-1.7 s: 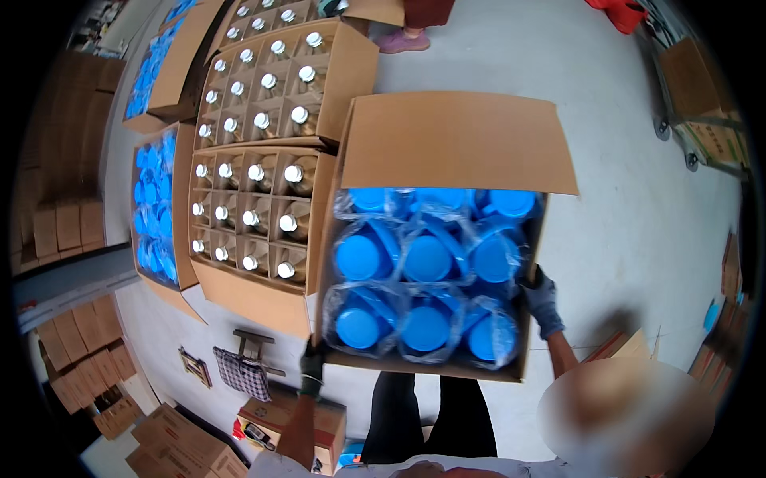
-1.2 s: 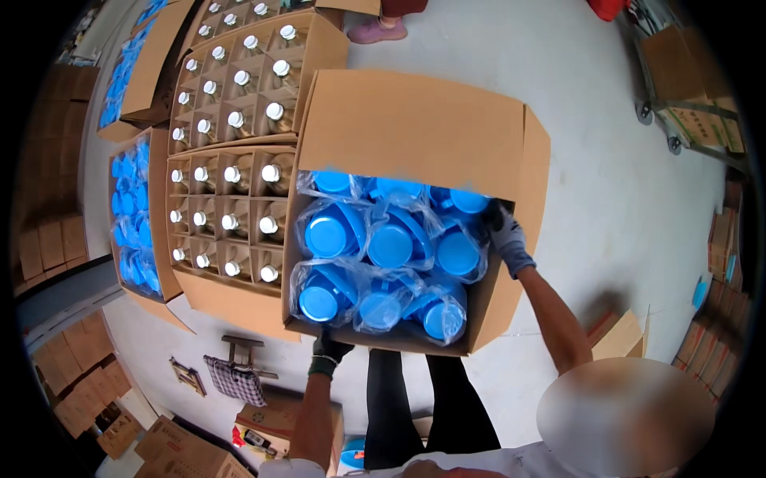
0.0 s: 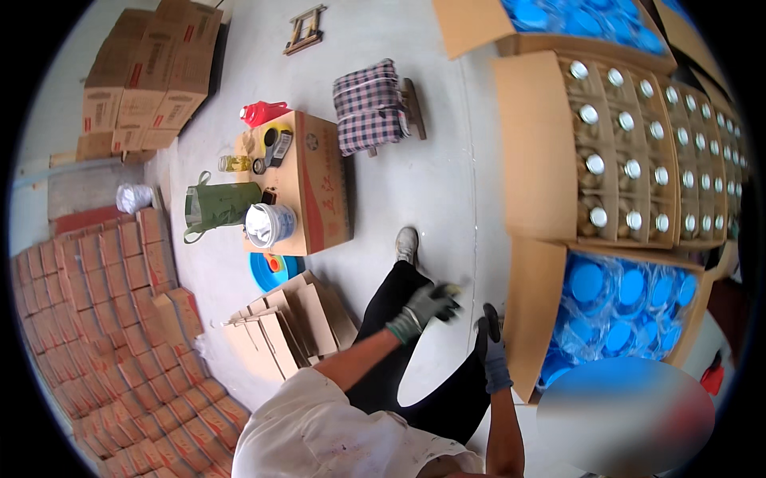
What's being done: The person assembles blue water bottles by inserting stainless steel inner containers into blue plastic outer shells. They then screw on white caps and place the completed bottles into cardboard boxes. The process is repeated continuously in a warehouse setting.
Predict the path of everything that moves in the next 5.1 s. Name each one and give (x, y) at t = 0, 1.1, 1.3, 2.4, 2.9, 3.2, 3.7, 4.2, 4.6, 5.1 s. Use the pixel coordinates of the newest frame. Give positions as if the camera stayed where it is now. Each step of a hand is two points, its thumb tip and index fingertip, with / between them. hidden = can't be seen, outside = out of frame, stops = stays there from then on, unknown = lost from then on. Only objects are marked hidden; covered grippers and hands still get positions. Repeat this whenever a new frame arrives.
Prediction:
stool with plaid cushion: (371, 108) (381, 87) (385, 97) hidden hidden hidden hidden hidden hidden hidden
blue plastic bottle shell: (541, 15) (541, 15) (541, 15) (541, 15) (541, 15) (541, 15) (541, 15) (541, 15) (505, 17) outside
blue plastic cup lid: hidden hidden hidden hidden (543, 15) (543, 15) (543, 15) (543, 15) (505, 16) outside
clear plastic bag: hidden hidden hidden hidden (527, 16) (527, 16) (527, 16) (527, 16) (496, 24) (519, 0)
left hand: (450, 298)/(456, 288) (389, 128)/(397, 120) (387, 123)/(389, 120) (412, 137)/(407, 135) (473, 112)/(471, 110) (547, 68)/(562, 64) (542, 49)/(537, 38) (515, 36)/(511, 28) (528, 14)/(536, 5) outside
right hand: (482, 322)/(487, 307) (538, 231)/(544, 232) (536, 234)/(539, 232) (462, 224)/(460, 226) (482, 194)/(482, 195) (513, 207)/(516, 207) (577, 257)/(579, 276) (543, 271)/(549, 288) (579, 170)/(593, 171) (574, 145)/(587, 147)

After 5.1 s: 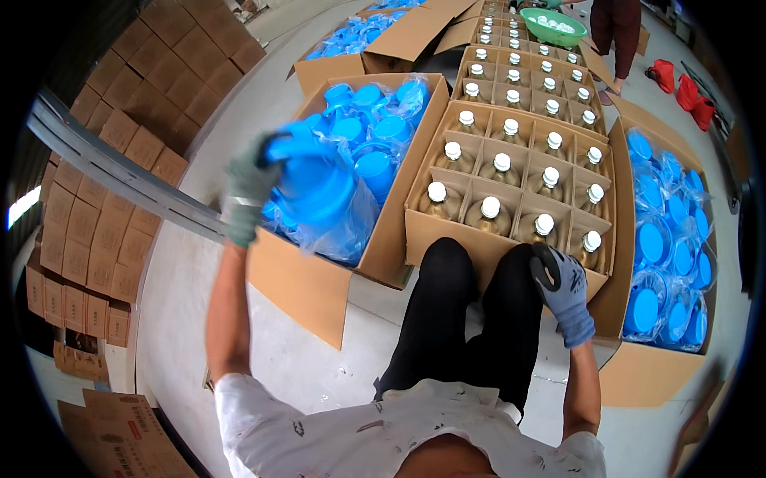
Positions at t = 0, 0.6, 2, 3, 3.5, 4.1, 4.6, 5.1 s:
blue plastic bottle shell: (321, 194) (462, 315) (477, 340) (477, 325) (478, 323) (478, 330) (472, 315) (473, 316)
blue funnel-shaped screw-on shell top: (305, 167) (467, 212) (490, 267) (493, 245) (496, 246) (489, 249) (486, 235) (488, 235)
blue plastic cup lid: (293, 146) (469, 167) (603, 171) stops
clear plastic bag: (341, 227) (384, 336) (367, 362) (374, 366) stops
left hand: (280, 154)/(278, 132) (496, 175)/(472, 141) (383, 350)/(390, 341) (440, 203)/(456, 198) (390, 215)/(413, 195) (454, 283)/(421, 229) (444, 233)/(433, 184) (447, 247)/(454, 220)
right hand: (534, 266)/(539, 249) (506, 333)/(514, 276) (604, 169)/(615, 159) (538, 214)/(546, 180) (600, 258)/(635, 226) (524, 233)/(511, 217) (533, 212)/(512, 202) (494, 224)/(506, 184)

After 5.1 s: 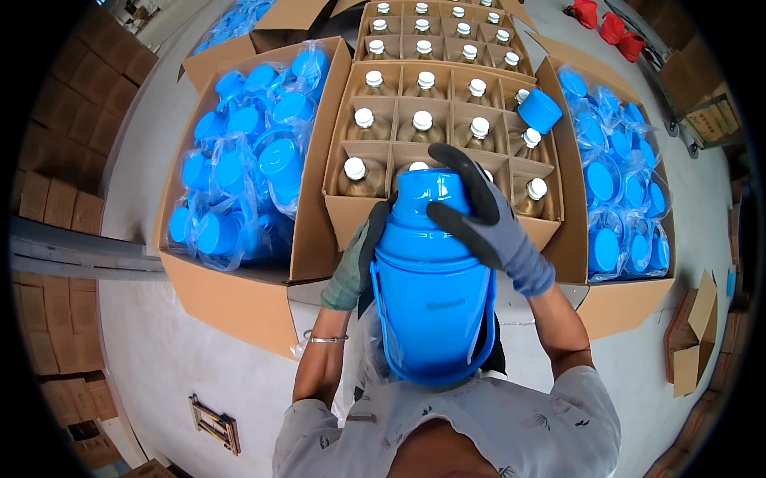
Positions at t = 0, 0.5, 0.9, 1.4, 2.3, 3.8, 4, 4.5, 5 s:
blue funnel-shaped screw-on shell top: (429, 215) (417, 220) (416, 208) (415, 189) (315, 192) (431, 203) (431, 214) (438, 222) (433, 213)
left hand: (383, 235)/(384, 201) (430, 274)/(418, 216) (416, 226)/(404, 165) (390, 232)/(371, 183) (314, 211)/(320, 196) (374, 214)/(385, 187) (382, 227)/(392, 194) (415, 246)/(392, 199) (376, 225)/(375, 189)
right hand: (437, 209)/(443, 156) (441, 178)/(407, 167) (435, 179)/(411, 166) (417, 150)/(384, 147) (417, 148)/(424, 107) (450, 170)/(429, 151) (442, 202)/(434, 175) (458, 196)/(431, 174) (460, 192)/(449, 158)

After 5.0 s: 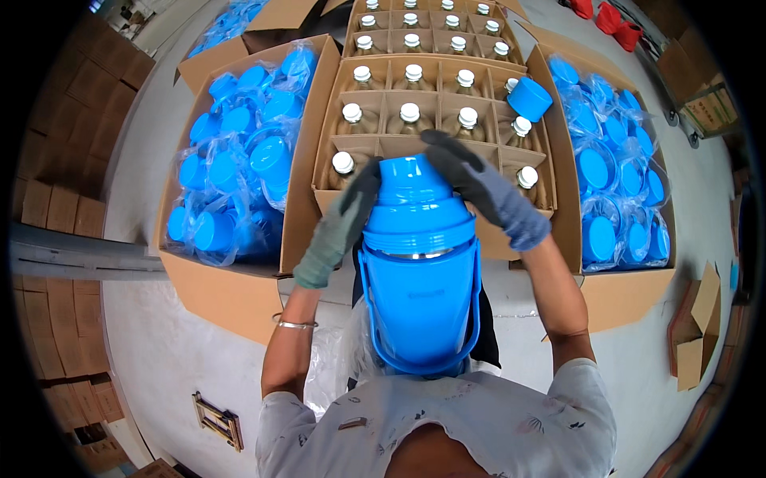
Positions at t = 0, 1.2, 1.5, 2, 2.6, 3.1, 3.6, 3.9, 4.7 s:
blue plastic bottle shell: (421, 305) (427, 306) (424, 310) (431, 328) (454, 324) (463, 334) (454, 344) (455, 332) (465, 330)
blue funnel-shaped screw-on shell top: (415, 201) (426, 207) (419, 214) (453, 251) (497, 229) (512, 243) (499, 244) stops
shiny inner container with white cap: hidden hidden hidden (458, 206) (517, 186) (538, 199) (522, 199) stops
left hand: (361, 215)/(360, 180) (410, 225)/(380, 184) (375, 229)/(374, 199) (380, 224)/(386, 204) (432, 316)/(441, 300) (414, 324)/(428, 298) (441, 338)/(466, 338) (433, 329)/(447, 304) (433, 328)/(450, 306)
right hand: (438, 178)/(430, 146) (445, 179)/(417, 160) (426, 184)/(409, 160) (485, 242)/(443, 172) (498, 191)/(511, 165) (505, 222)/(485, 165) (489, 214)/(473, 182) (499, 215)/(480, 179) (495, 216)/(475, 175)

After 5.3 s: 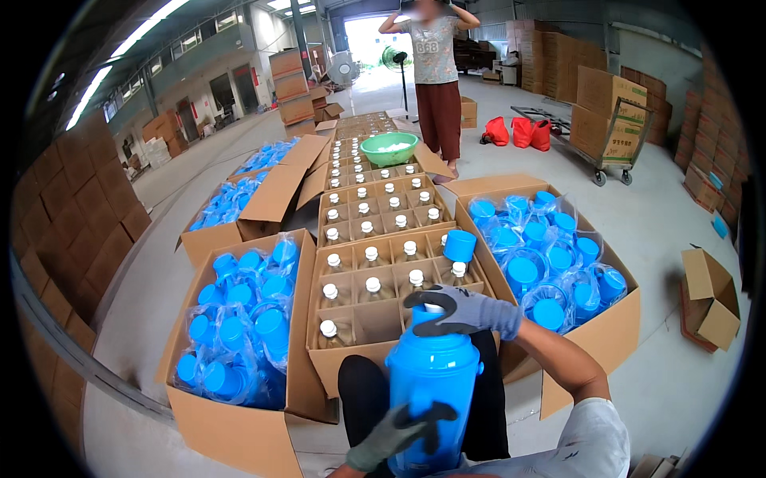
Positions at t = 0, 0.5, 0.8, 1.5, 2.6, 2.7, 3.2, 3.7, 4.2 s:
blue plastic bottle shell: (431, 404) (441, 404) (416, 410) (401, 372) (441, 374) (438, 375) (407, 361) stops
blue funnel-shaped screw-on shell top: (433, 338) (442, 345) (402, 344) (303, 388) hidden hidden hidden hidden hidden
clear plastic bag: (335, 470) (335, 470) (335, 470) (335, 470) (335, 470) (295, 435) (308, 307) (322, 299) (322, 302)
shiny inner container with white cap: (433, 307) (444, 313) (398, 316) hidden hidden hidden hidden hidden hidden
black base screw plug: hidden hidden hidden hidden hidden hidden (411, 308) (387, 312) (388, 314)
left hand: (427, 420)/(432, 403) (401, 433)/(404, 396) (426, 425)/(447, 414) (318, 351)/(297, 335) outside/(359, 476) (359, 446)/(357, 439) (374, 342)/(364, 327) (364, 331)/(356, 322) (371, 332)/(360, 323)
right hand: (423, 328)/(413, 307) (431, 332)/(416, 313) (424, 327)/(405, 294) (496, 366)/(498, 325) (446, 299)/(436, 294) (449, 295)/(437, 288) (415, 311)/(402, 313) (410, 301)/(387, 302) (399, 301)/(379, 309)

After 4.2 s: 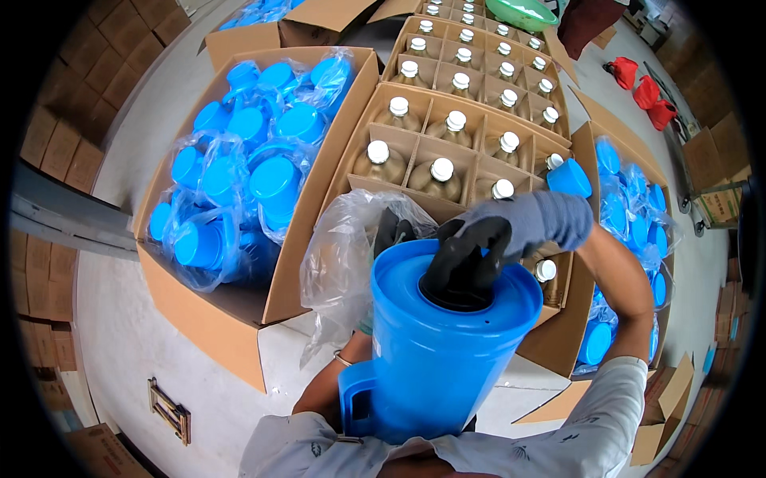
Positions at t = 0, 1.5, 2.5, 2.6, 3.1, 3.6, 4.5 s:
blue plastic bottle shell: (440, 347) (425, 366) (148, 289) (141, 299) (187, 262) (246, 285) (246, 285)
blue funnel-shaped screw-on shell top: hidden (411, 461) (119, 178) (106, 204) (168, 198) (243, 272) (243, 272)
clear plastic bag: (347, 257) (428, 407) (139, 342) (127, 354) (178, 294) (246, 301) (246, 301)
shiny inner container with white cap: hidden hidden (88, 118) (74, 161) (156, 180) (239, 270) (239, 270)
blue plastic bottle shell in clear wrap: (206, 247) (206, 247) (210, 253) (213, 252) (199, 252) (170, 248) (404, 459)
blue plastic cup lid: (196, 245) (196, 245) (191, 237) (186, 236) (163, 229) (133, 219) hidden
left hand: (406, 257)/(394, 229) (348, 396)/(342, 356) (204, 243)/(198, 228) (200, 243)/(195, 229) (199, 244)/(193, 229) (132, 217)/(132, 198) unknown
right hand: (486, 281)/(445, 268) (475, 432)/(477, 416) (233, 72)/(239, 54) (195, 115)/(200, 103) (217, 152)/(221, 139) (282, 248)/(284, 231) (435, 403)/(445, 346)

